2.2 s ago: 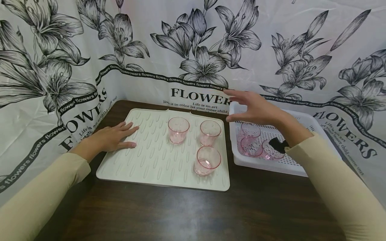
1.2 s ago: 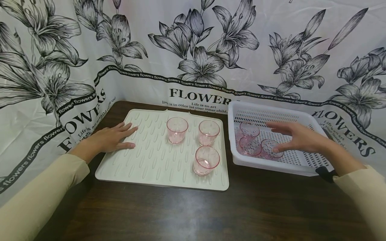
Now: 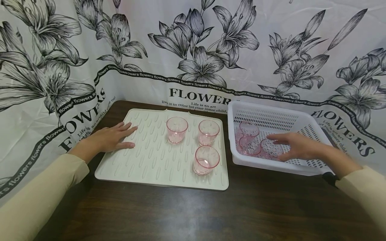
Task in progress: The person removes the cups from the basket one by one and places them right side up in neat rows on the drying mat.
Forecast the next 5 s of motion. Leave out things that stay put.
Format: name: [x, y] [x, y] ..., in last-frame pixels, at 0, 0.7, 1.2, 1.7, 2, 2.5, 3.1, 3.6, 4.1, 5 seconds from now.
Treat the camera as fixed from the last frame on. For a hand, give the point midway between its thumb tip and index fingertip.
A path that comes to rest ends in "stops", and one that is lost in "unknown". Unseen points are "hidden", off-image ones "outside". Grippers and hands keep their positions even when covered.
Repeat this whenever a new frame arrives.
clear pink cup: [271, 149] [273, 148] [277, 133] [269, 116] [252, 110] [212, 117] [180, 139] [169, 151] stops
right hand: [267, 149] [269, 148] [276, 130] [269, 112] [252, 105] [210, 112] [175, 135] [163, 148] [161, 152] [201, 124]

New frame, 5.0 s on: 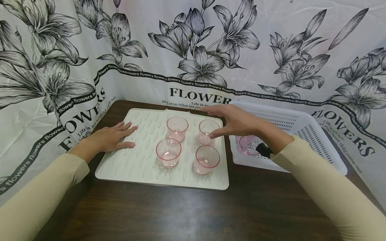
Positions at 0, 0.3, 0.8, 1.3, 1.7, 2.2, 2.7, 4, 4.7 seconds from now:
clear pink cup: [249, 145] [249, 145] [249, 145] [249, 145] [249, 145] [249, 146] [252, 137] [186, 117] [142, 138]
right hand: [201, 124] [234, 127] [252, 142] [252, 145] [249, 147] [244, 146] [250, 136] [182, 113] [134, 135]

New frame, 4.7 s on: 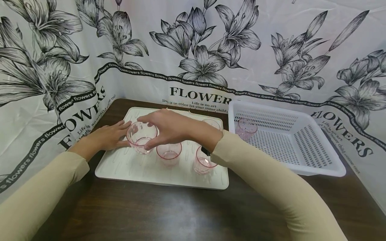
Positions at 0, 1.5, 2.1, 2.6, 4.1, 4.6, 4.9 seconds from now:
clear pink cup: [142, 137] [139, 147] stops
clear pink cup: [245, 129] [245, 129] [245, 129] [245, 129] [246, 129] [247, 125] [251, 117]
right hand: [135, 134] [135, 132] [182, 103] [220, 107] [241, 127] [245, 122] [248, 113]

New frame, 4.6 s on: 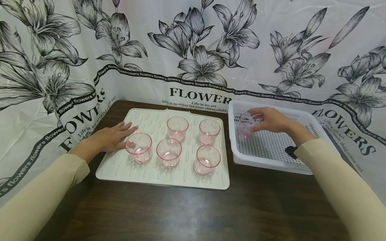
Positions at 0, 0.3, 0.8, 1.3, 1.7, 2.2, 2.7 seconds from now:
clear pink cup: [246, 125] [250, 117] [240, 107] [218, 103] [195, 106] [175, 108] [160, 111]
right hand: [245, 121] [247, 112] [238, 102] [215, 98] [190, 101] [170, 104] [155, 106]

